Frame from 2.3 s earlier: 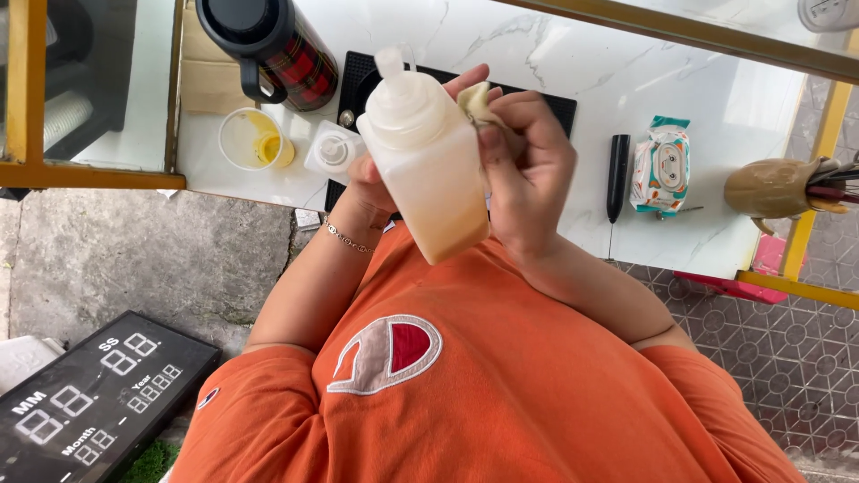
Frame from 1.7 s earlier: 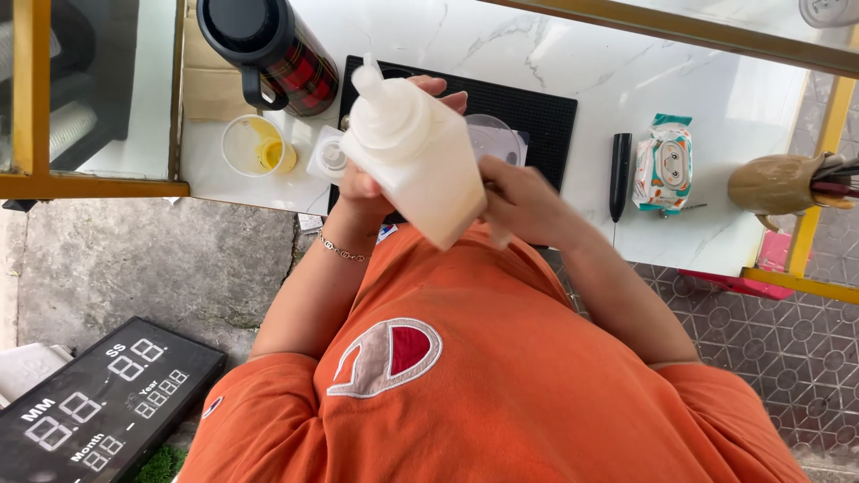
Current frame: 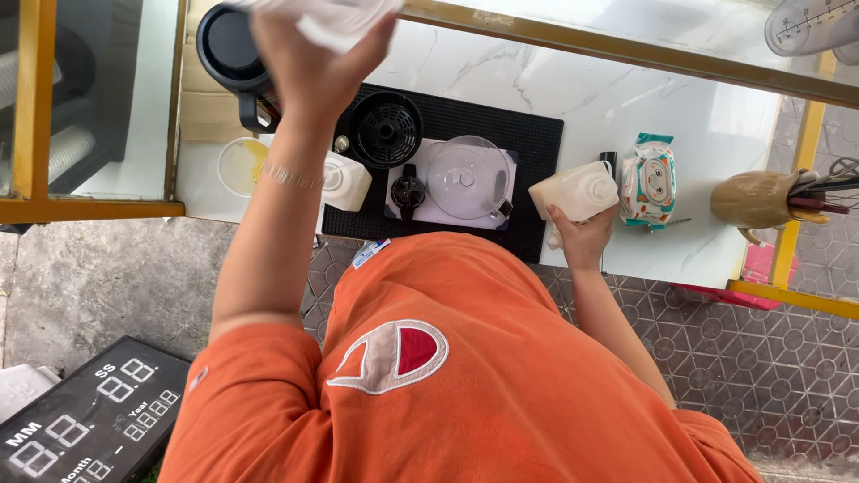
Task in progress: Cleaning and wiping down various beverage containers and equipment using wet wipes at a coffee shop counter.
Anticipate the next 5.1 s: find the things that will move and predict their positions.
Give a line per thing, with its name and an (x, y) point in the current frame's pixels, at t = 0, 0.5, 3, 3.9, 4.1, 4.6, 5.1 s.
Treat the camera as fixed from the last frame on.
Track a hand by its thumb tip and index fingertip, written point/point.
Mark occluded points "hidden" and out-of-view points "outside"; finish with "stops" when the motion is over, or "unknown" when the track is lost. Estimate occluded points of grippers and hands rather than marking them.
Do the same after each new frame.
square pump bottle with amber syrup: (576, 192) (561, 203) (599, 221) stops
crumpled wet wipe: (554, 239) (564, 256) (552, 245) (455, 192) (479, 161) (448, 229) (523, 153)
stack of clear plastic cups: hidden (135, 190) hidden (173, 203) stops
faceted Cafe Rock drinking glass: hidden hidden hidden (437, 163) (442, 166) (429, 159) (452, 178)
right hand: (547, 205)/(606, 186) (564, 224)/(615, 204) (578, 215)/(558, 210) (450, 191)/(442, 183) (456, 171)/(467, 159) (441, 216)/(439, 218) (514, 162)/(526, 151)

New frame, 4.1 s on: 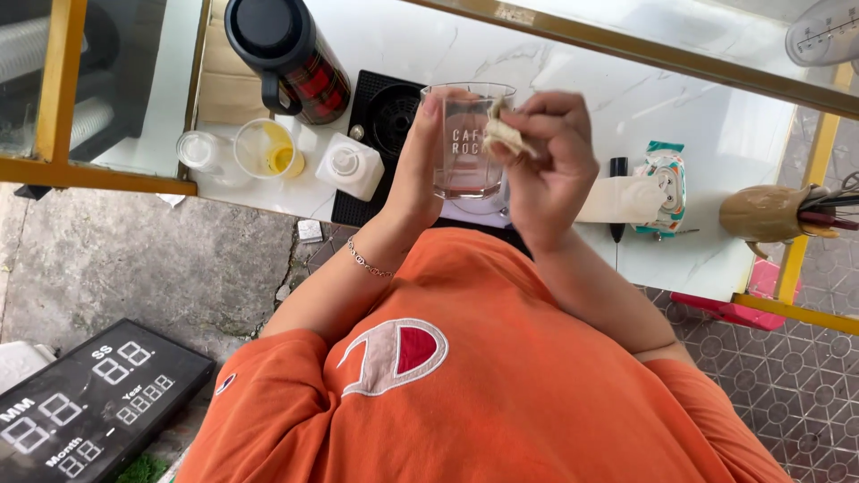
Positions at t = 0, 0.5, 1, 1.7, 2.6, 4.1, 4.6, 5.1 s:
crumpled wet wipe: (506, 131) (472, 200) (550, 125) (526, 168) hidden (452, 214) (516, 240) (575, 179)
faceted Cafe Rock drinking glass: (467, 140) (456, 128) (479, 148) (463, 200) (489, 155) (444, 225) (452, 233) (513, 206)
left hand: (423, 102)/(470, 97) (417, 104)/(462, 85) (486, 217)/(486, 104) (437, 243)/(501, 151) (499, 177)/(508, 113) (457, 269)/(459, 188) (427, 260)/(478, 212) (504, 253)/(510, 167)
right hand: (483, 142)/(494, 129) (465, 187)/(464, 188) (540, 136)/(553, 122) (511, 198)/(487, 189) (494, 196)/(449, 176) (465, 235)/(458, 234) (523, 243)/(531, 239) (539, 196)/(547, 201)

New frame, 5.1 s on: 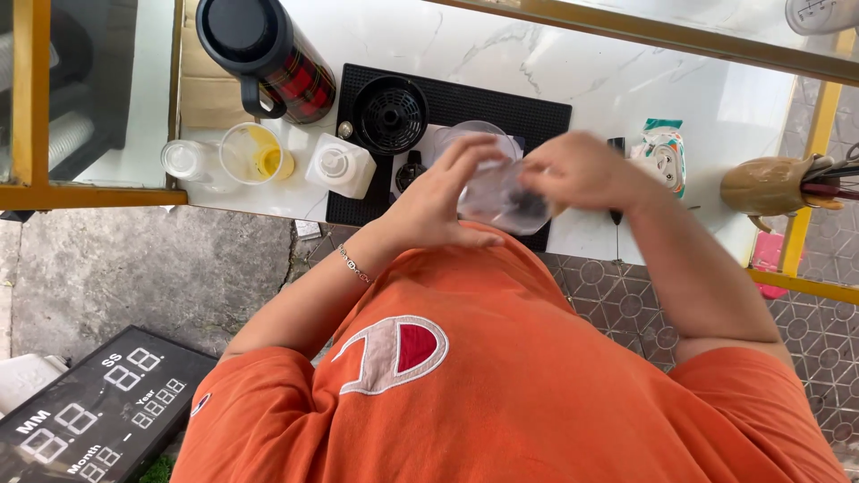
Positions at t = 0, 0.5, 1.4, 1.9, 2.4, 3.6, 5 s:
crumpled wet wipe: (570, 164) (596, 135) (594, 146) hidden hidden (420, 145) (428, 146)
faceted Cafe Rock drinking glass: (505, 196) (564, 116) (561, 121) (552, 114) stops
small jar of green powder: hidden hidden hidden hidden hidden (413, 153) (435, 181)
left hand: (498, 244)/(501, 156) (480, 210)/(477, 159) (473, 210)/(479, 169) (487, 224)/(492, 184) (489, 214)/(492, 172) (374, 128)/(417, 115) (410, 132)/(438, 162)
right hand: (532, 184)/(540, 189) (588, 115)/(596, 114) (571, 126)/(595, 122) unknown

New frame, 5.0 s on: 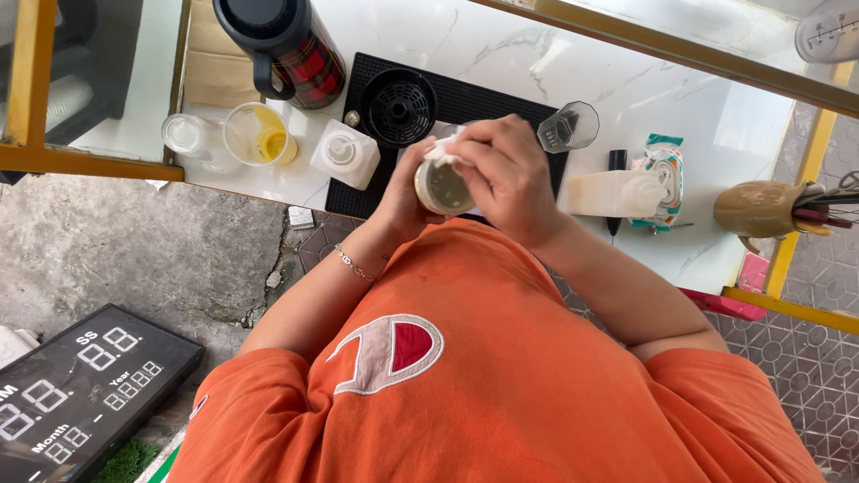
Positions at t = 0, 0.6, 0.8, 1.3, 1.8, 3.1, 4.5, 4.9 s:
crumpled wet wipe: (447, 150) (441, 182) (443, 201) (458, 175) (449, 160) (523, 138) hidden hidden
small jar of green powder: (446, 185) (441, 189) (440, 182) (442, 170) (456, 131) (448, 195) (555, 224) (545, 214)
left hand: (425, 135)/(450, 166) (431, 141)/(457, 180) (418, 139)/(452, 177) (415, 142)/(444, 163) (408, 129)/(422, 144) (428, 137)/(459, 161) (501, 168)/(509, 167) (491, 156)/(498, 156)
right hand: (450, 157)/(448, 151) (444, 182)/(442, 182) (445, 204)/(444, 204) (469, 177)/(469, 179) (455, 165)/(451, 161) (535, 130)/(534, 106) (531, 238)/(575, 214) (524, 229)/(572, 201)

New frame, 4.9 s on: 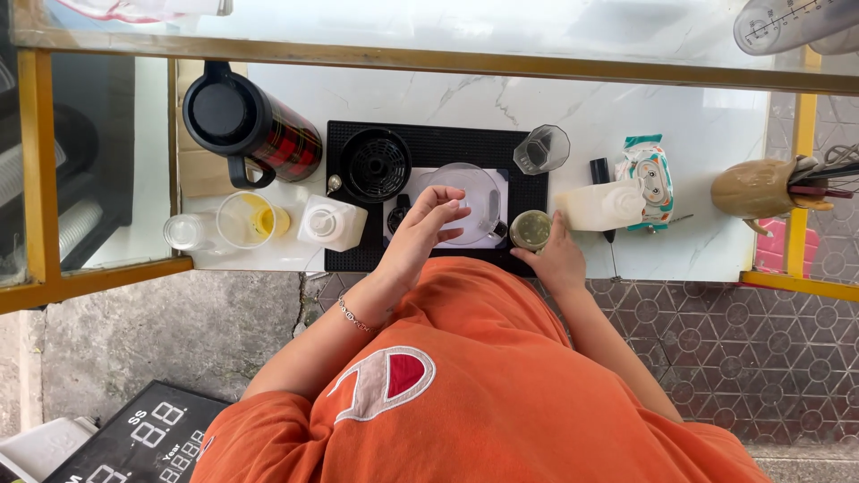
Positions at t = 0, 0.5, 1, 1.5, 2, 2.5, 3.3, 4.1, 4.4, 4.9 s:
crumpled wet wipe: hidden (548, 87) (480, 3) outside outside hidden hidden outside (497, 50) outside
small jar of green powder: (532, 231) (529, 213) stops
left hand: (454, 201)/(463, 197) (437, 141)/(439, 120) outside outside (456, 47)/outside outside (356, 31)/outside (329, 80)/outside (361, 85)/(329, 0) (429, 94)/(393, 14)
right hand: (514, 249)/(556, 213) (545, 116)/(543, 79) unknown

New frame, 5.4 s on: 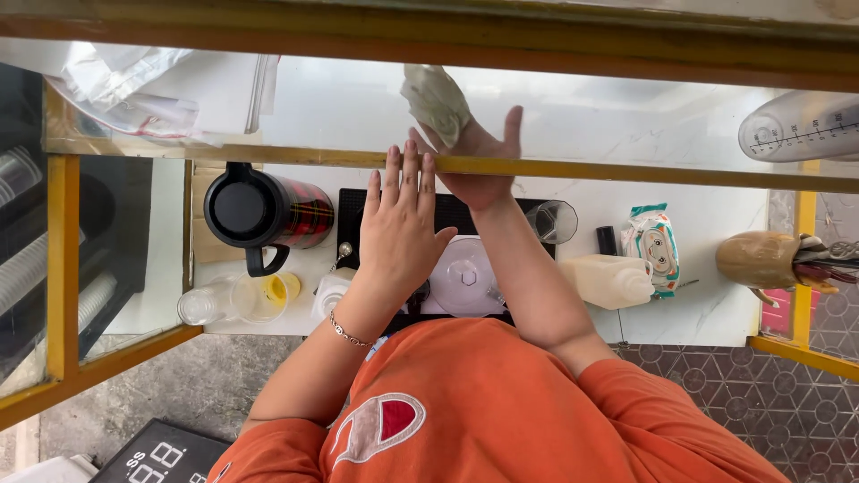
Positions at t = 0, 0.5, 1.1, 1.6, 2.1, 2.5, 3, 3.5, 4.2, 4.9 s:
crumpled wet wipe: (435, 101) (422, 116) (458, 190) (754, 252) (740, 213) (676, 246) (557, 306) (449, 388) (613, 383) (515, 371)
clear plastic measuring shaker: (800, 129) (800, 129) (800, 129) (800, 129) (821, 120) (533, 234) (446, 287) (444, 326) (460, 327) (384, 228)
small clear shaker cap: hidden hidden hidden hidden hidden (578, 223) (461, 307) (523, 327) (652, 369) (496, 322)
left hand: (452, 230)/(424, 153) (455, 218)/(428, 141) (459, 226)/(431, 153) (476, 238)/(435, 176) (491, 270)/(473, 206) (524, 362)/(491, 231) (472, 387)/(427, 296) (469, 428)/(427, 334) (479, 418)/(440, 327) (436, 316)/(399, 258)
right hand: (523, 110)/(447, 88) (510, 107)/(430, 105) (472, 202)/(469, 181) (783, 217)/(784, 205) (777, 141)/(856, 163) (506, 311)/(546, 257) (546, 311)/(564, 275) (450, 426)/(449, 428) (473, 414)/(477, 347) (508, 343)/(500, 302)

